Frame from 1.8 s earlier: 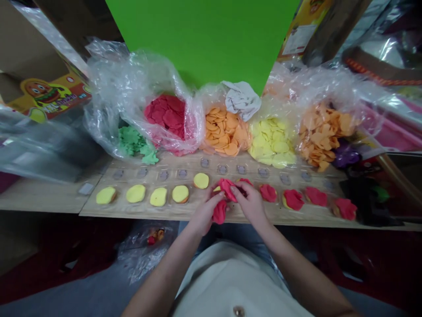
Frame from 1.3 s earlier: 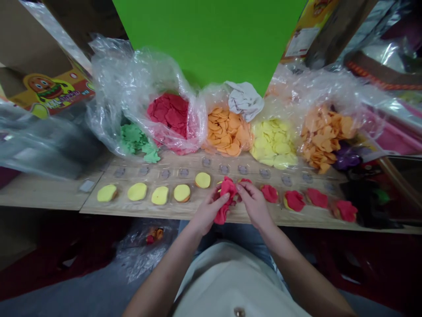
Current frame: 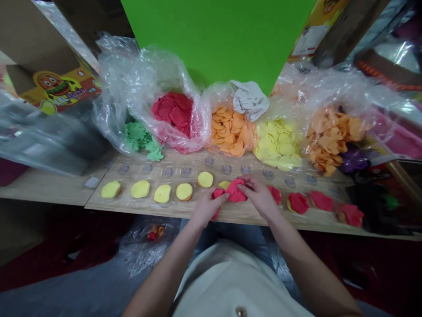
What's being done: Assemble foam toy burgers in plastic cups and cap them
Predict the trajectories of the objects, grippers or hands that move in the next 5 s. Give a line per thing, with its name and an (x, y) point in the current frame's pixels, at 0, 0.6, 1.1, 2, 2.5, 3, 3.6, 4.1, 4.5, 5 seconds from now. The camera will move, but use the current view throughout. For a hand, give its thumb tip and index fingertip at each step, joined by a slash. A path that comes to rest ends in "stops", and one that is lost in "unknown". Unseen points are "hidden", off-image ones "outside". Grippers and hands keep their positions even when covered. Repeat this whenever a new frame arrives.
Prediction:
red foam slice: (236, 190) (224, 187) (227, 185) hidden hidden (225, 185) stops
red foam slice: hidden hidden hidden (209, 194) (204, 179) stops
red foam slice: (217, 201) hidden hidden (196, 205) hidden hidden (181, 192) stops
left hand: (229, 195)/(226, 196) (217, 205)/(225, 189) (221, 210)/(231, 195) (205, 187)/(205, 186) (197, 179)/(198, 173) (187, 177)/(190, 172) (171, 196)/(168, 181) (165, 207)/(171, 194) (178, 214)/(179, 194) (175, 209)/(177, 190)
right hand: (238, 185)/(237, 180) (233, 191)/(229, 184) (235, 203)/(230, 191) (208, 186)/(210, 185) (209, 177)/(207, 172) (207, 190)/(204, 181) (181, 187)/(182, 189) (182, 203)/(177, 197) (186, 206)/(187, 191) (193, 171)/(188, 163)

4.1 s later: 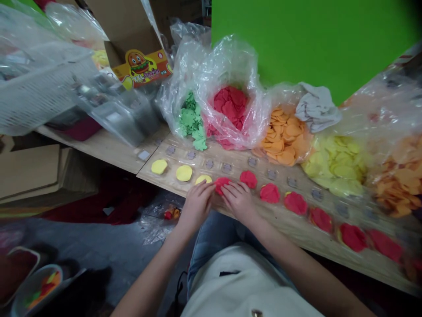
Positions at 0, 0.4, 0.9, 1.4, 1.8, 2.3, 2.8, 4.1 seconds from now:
bunch of red foam slices: hidden hidden hidden hidden hidden hidden (206, 122) (220, 127)
left hand: (212, 197)/(218, 187) (221, 208)/(226, 188) (220, 202)/(226, 184) (212, 118)/(212, 122) (224, 116)/(215, 114) unknown
right hand: (225, 198)/(220, 191) (229, 203)/(231, 187) (250, 170)/(244, 160) (225, 118)/(227, 105) (228, 113)/(231, 106) (231, 109)/(230, 109) (230, 106)/(232, 108) (236, 105)/(239, 100)

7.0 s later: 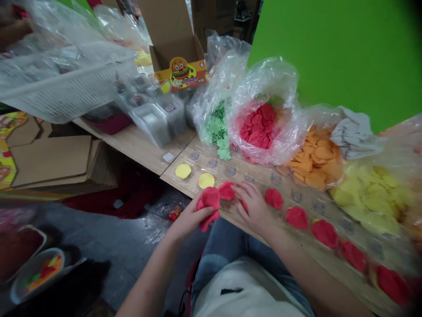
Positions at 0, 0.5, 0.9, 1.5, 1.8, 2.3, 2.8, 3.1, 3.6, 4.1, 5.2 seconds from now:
red foam slice: hidden (210, 203) (220, 183) (205, 180) (204, 177) hidden hidden hidden hidden hidden (206, 177)
red foam slice: hidden hidden hidden hidden hidden hidden (185, 191) (186, 185) (181, 183) (178, 167) (186, 170)
bunch of red foam slices: (209, 207) (204, 221) (195, 207) (197, 201) (195, 191) (186, 200) (182, 205) (178, 201) (165, 190) (158, 193) (198, 195)
left hand: (215, 209)/(218, 193) (203, 201)/(215, 205) (191, 193)/(200, 196) (195, 203)/(203, 184) (198, 194)/(203, 182) (172, 178)/(195, 180) (170, 188)/(193, 193) (174, 188)/(188, 193) (158, 187)/(166, 187) (156, 190)/(163, 189) unknown
right hand: (236, 202)/(229, 189) (209, 204)/(208, 198) (220, 177)/(221, 177) (209, 191)/(205, 183) (209, 193)/(204, 184) (187, 190)/(186, 185) (182, 183)/(185, 182) (184, 177)/(185, 173) (186, 171)/(185, 171) (179, 177)/(179, 179) (201, 204)/(201, 187)

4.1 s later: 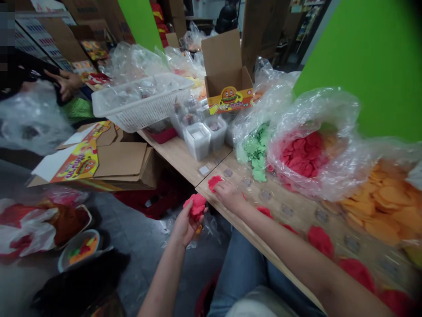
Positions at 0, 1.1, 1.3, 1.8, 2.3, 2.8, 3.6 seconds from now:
bunch of red foam slices: (196, 205) (239, 218) (292, 265) outside outside outside (380, 316)
right hand: (216, 194)/(215, 195) (244, 229)/(242, 210) (287, 250)/(276, 235) outside outside outside (391, 310)/(365, 290)

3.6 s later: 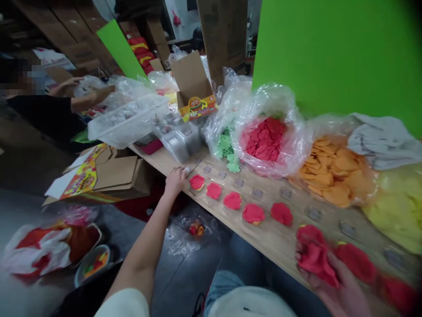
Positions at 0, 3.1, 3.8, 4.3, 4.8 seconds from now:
bunch of red foam slices: (318, 262) hidden (163, 187) (170, 179) (163, 182)
yellow foam slice: hidden (237, 176) (180, 168) (173, 164) (173, 164)
red foam slice: hidden hidden hidden (180, 174) (191, 164)
left hand: (187, 173)/(187, 171) (184, 175)/(187, 173) (160, 178)/(165, 176) (168, 177)/(174, 174) (167, 178)/(169, 177)
right hand: (322, 253)/(310, 245) (238, 170)/(236, 170) (187, 172)/(186, 173) (173, 174)/(171, 169) (184, 163)/(184, 161)

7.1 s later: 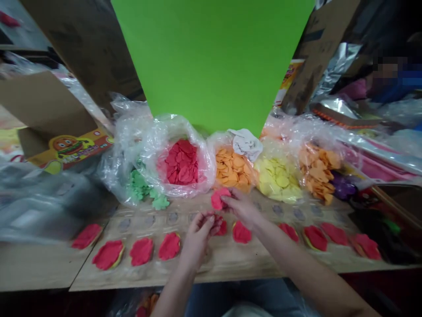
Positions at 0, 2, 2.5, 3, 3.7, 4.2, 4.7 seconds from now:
bunch of green foam lettuce: hidden hidden hidden (139, 181) (138, 215) (108, 252) (67, 288)
left hand: (214, 218)/(213, 215) (140, 174)/(138, 171) (148, 182)/(142, 177) (142, 190)/(147, 184) (134, 211)/(141, 207) (108, 249)/(117, 236) (67, 279)/(80, 268)

